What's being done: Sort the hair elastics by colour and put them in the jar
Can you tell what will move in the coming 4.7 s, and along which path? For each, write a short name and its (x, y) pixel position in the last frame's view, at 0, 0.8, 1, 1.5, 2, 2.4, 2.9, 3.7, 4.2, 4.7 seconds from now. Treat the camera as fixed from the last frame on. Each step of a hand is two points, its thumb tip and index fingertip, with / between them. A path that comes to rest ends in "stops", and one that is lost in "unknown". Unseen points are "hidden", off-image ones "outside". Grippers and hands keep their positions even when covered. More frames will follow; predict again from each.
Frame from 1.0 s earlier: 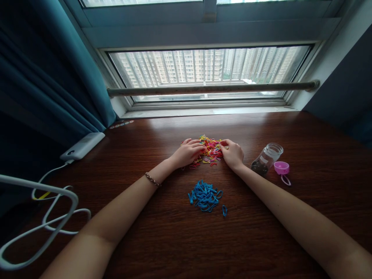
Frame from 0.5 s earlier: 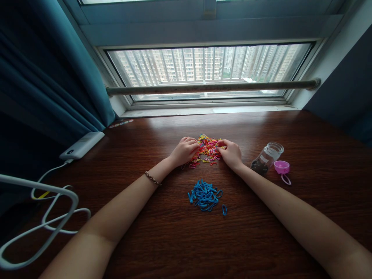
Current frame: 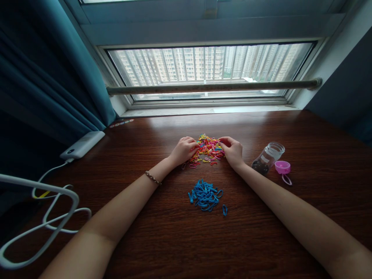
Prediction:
blue hair elastic: (219, 141) (201, 181) hidden hidden hidden hidden hidden hidden hidden hidden
blue hair elastic: (219, 148) (219, 148) (219, 148) (219, 149) (219, 140) (203, 175) hidden hidden hidden hidden
blue hair elastic: hidden hidden hidden hidden (198, 143) (196, 142) (200, 146) (207, 184) hidden hidden
left hand: (199, 149)/(200, 148) (200, 149)/(204, 147) (200, 150)/(204, 147) (199, 149)/(202, 148) (196, 145)/(197, 144) (194, 143)/(196, 143) (200, 148)/(201, 146) (212, 182)/(213, 185) (195, 142)/(198, 140) (193, 143)/(197, 141)
right hand: (219, 142)/(218, 141) (200, 166)/(200, 167) (221, 145)/(218, 142) (220, 148)/(218, 144) (220, 143)/(219, 138) (205, 168)/(199, 170) (220, 145)/(219, 143) (218, 147)/(217, 142) (219, 145)/(219, 139) (219, 143)/(219, 136)

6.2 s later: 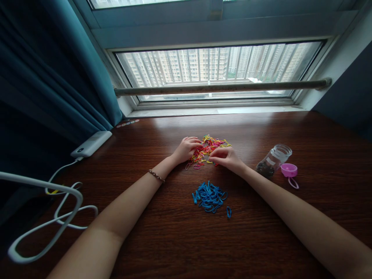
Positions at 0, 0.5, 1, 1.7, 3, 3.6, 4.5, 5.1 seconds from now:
blue hair elastic: (209, 160) (205, 181) (205, 181) (205, 181) (205, 181) hidden hidden hidden
blue hair elastic: hidden hidden hidden hidden (199, 141) (209, 185) hidden hidden
left hand: (196, 148)/(204, 147) (199, 146)/(202, 144) (198, 147)/(199, 148) (198, 146)/(204, 144) (198, 144)/(198, 144) (208, 186)/(212, 187) (199, 167)/(203, 167) (204, 144)/(207, 138)
right hand: (210, 159)/(211, 161) (221, 143)/(219, 154) (221, 142)/(219, 153) (222, 142)/(220, 153) (235, 136)/(228, 142) (222, 145)/(219, 150) (218, 140)/(214, 139) (219, 140)/(217, 136)

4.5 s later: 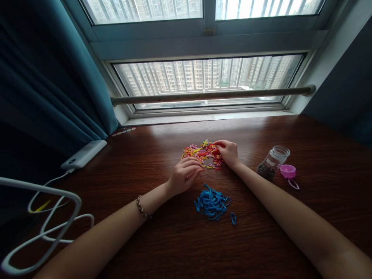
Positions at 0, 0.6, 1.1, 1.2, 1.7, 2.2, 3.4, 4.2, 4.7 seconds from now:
left hand: (201, 172)/(204, 172) (203, 149)/(206, 143) (204, 151)/(206, 146) (204, 151)/(205, 145) (205, 151)/(206, 142) (201, 147)/(203, 143) (207, 165)/(207, 165) (205, 156)/(208, 147) (203, 152)/(202, 151)
right hand: (217, 145)/(213, 144) (218, 145)/(216, 141) (216, 145)/(213, 144) (216, 145)/(213, 145) (218, 145)/(213, 145) (218, 144)/(214, 144) (211, 151)/(206, 147) (211, 150)/(206, 146) (213, 147)/(214, 152)

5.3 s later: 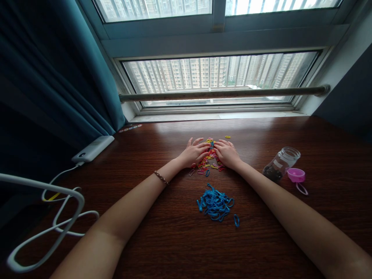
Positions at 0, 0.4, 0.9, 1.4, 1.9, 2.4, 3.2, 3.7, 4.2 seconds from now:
blue hair elastic: (208, 174) (208, 174) (208, 174) (208, 174) (208, 174) (208, 174) (206, 174) (208, 160) (209, 172)
blue hair elastic: (212, 144) (212, 144) (212, 144) (212, 144) (212, 144) (212, 144) (214, 144) (202, 145) (205, 151)
blue hair elastic: hidden hidden (221, 142) (206, 183) hidden hidden hidden hidden hidden
left hand: (208, 154)/(212, 148) (208, 155)/(213, 152) (205, 150)/(209, 147) (199, 143)/(199, 141) (208, 164)/(210, 162) (210, 151)/(212, 151) (216, 142)/(216, 145) (202, 145)/(202, 144) (205, 153)/(205, 151)
right hand: (215, 149)/(212, 146) (221, 142)/(216, 144) (222, 142)/(220, 141) (206, 179)/(203, 178) (226, 145)/(220, 144) (231, 148)/(224, 147) (209, 174)/(207, 173) (213, 167)/(210, 163) (212, 172)/(210, 172)

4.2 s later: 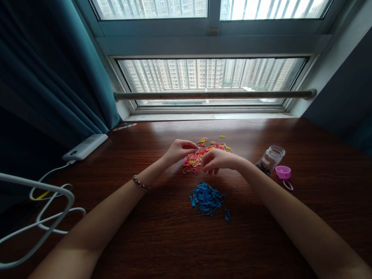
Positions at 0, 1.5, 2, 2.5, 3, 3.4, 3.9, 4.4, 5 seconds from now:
pile of multicoloured hair elastics: (205, 154) (204, 155) (204, 156) (205, 155) (205, 155) (203, 156) (203, 157) (204, 156) (198, 156)
blue hair elastic: hidden (219, 144) (215, 143) (217, 141) (197, 192) hidden hidden hidden hidden
left hand: (198, 152)/(199, 150) (194, 149)/(194, 150) (194, 149)/(195, 151) (194, 149)/(195, 151) (194, 149)/(194, 150) (195, 151)/(195, 151) (195, 152)/(197, 150) (196, 155)/(198, 150) (189, 147)/(191, 143)
right hand: (205, 169)/(203, 170) (222, 144)/(219, 143) (218, 145)/(216, 145) (217, 140)/(216, 141) (200, 192)/(198, 191) (198, 158)/(201, 162) (216, 145)/(214, 145) (217, 146)/(214, 144) (208, 151)/(206, 153)

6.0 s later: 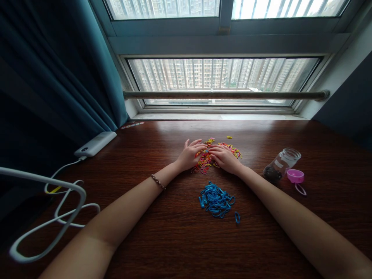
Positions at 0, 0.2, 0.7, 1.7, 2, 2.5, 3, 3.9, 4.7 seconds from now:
blue hair elastic: (206, 152) (211, 150) (201, 201) hidden hidden hidden hidden hidden hidden
left hand: (203, 153)/(208, 150) (198, 148)/(201, 142) (197, 148)/(198, 144) (204, 156)/(205, 151) (200, 149)/(200, 149) (198, 142)/(197, 139) (200, 162)/(207, 147) (198, 140)/(198, 138) (199, 141)/(199, 138)
right hand: (211, 155)/(206, 155) (214, 150)/(212, 151) (202, 200)/(201, 197) (222, 142)/(221, 139) (224, 135)/(224, 133) (224, 136)/(223, 135) (219, 161)/(219, 148) (221, 141)/(221, 140) (222, 158)/(224, 160)

